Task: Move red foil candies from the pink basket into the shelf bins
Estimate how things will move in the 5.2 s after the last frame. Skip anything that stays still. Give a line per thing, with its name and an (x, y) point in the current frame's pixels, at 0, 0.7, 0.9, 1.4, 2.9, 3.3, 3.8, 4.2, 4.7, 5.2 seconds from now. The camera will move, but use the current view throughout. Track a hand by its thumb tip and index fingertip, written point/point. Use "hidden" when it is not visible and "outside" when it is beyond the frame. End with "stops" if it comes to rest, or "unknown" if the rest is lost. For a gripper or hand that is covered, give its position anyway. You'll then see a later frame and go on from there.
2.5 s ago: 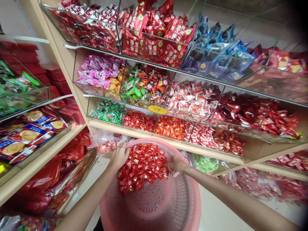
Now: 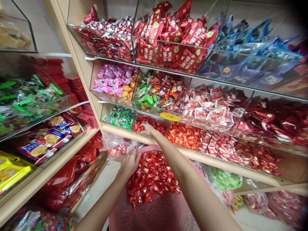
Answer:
pink plastic basket: (156, 196) (157, 197) (157, 197) (157, 197) (163, 205) stops
handful of red foil candies: hidden hidden hidden hidden (164, 157) (167, 152) (175, 153) (160, 157) (158, 160) (160, 161)
left hand: (140, 153)/(139, 151) (140, 154)/(138, 151) (140, 154)/(139, 151) (140, 154)/(138, 152) (145, 156)/(146, 154) (148, 148)/(145, 148) (161, 149)/(157, 148) (158, 160)/(156, 157) (155, 158)/(154, 159) (157, 163)/(156, 163)
right hand: (140, 133)/(140, 126) (144, 131)/(145, 129) (146, 128)/(146, 126) (148, 122)/(150, 121) (161, 150)/(162, 150) (166, 147)/(166, 145) (173, 146)/(173, 145) (164, 160)/(161, 157) (161, 160)/(160, 161) (161, 162)/(159, 163)

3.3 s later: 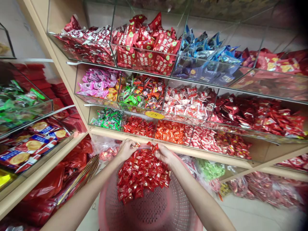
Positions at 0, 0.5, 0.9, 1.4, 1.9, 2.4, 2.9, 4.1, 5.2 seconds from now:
handful of red foil candies: (154, 149) (161, 149) (146, 153) (145, 156) (147, 157) (151, 153) (162, 150) stops
left hand: (137, 147)/(135, 147) (148, 147)/(145, 145) (144, 156)/(143, 154) (142, 155)/(142, 156) (144, 159)/(143, 159) (145, 153)/(144, 152) (150, 147)/(150, 147) (155, 204)/(159, 196) (163, 167)/(164, 167)
right hand: (153, 144)/(153, 143) (159, 142)/(159, 142) (150, 155)/(148, 154) (148, 156)/(148, 157) (147, 157)/(146, 159) (151, 153)/(151, 155) (159, 145)/(160, 147) stops

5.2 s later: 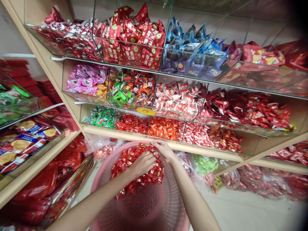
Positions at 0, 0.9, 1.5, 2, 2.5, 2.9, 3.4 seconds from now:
handful of red foil candies: (154, 147) (151, 148) (153, 149) (158, 153) (158, 154) (160, 150) (140, 126)
left hand: (154, 163)/(155, 164) (129, 144)/(129, 148) (126, 143)/(125, 143) (125, 145)/(122, 148) stops
right hand: (150, 142)/(151, 144) (148, 143)/(148, 145) (151, 145)/(151, 145) (154, 155)/(157, 155) (156, 157)/(156, 157) (155, 149)/(157, 148) (140, 128)/(137, 123)

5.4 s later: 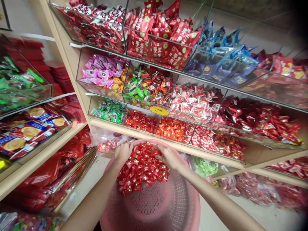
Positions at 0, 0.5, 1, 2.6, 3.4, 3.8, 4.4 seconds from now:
pink plastic basket: (150, 191) (150, 191) (150, 191) (146, 184) stops
handful of red foil candies: hidden (153, 169) (156, 163) hidden (147, 127) (146, 128) hidden
right hand: (158, 156)/(154, 148) (157, 172)/(149, 170) (159, 168)/(153, 162) unknown

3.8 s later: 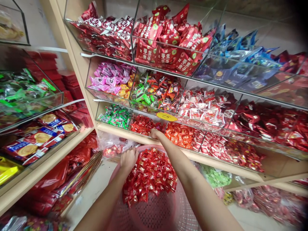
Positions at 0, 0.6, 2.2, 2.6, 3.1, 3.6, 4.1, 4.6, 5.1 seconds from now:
pink plastic basket: (154, 195) (154, 196) (156, 202) stops
handful of red foil candies: hidden hidden (177, 170) (179, 172) (172, 163) (171, 161) (173, 156) (179, 171) (182, 162)
right hand: (148, 133)/(149, 131) (143, 137)/(147, 133) (171, 160)/(168, 163) (172, 163)/(170, 165) (165, 162)/(172, 164) (165, 163)/(171, 163) (172, 158)/(171, 155) (173, 158)/(172, 161) (176, 161)/(177, 161)

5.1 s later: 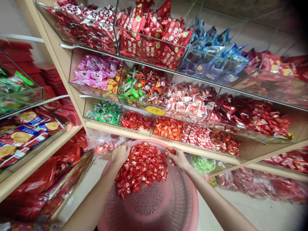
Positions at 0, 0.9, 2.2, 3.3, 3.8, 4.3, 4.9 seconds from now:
handful of red foil candies: (171, 153) (163, 146) (163, 148) (166, 155) (166, 157) stops
right hand: (165, 152)/(167, 152) (162, 148)/(161, 147) (161, 150)/(161, 149) (164, 164)/(163, 159) (166, 162)/(163, 156) (164, 162)/(164, 158) (165, 162)/(164, 158)

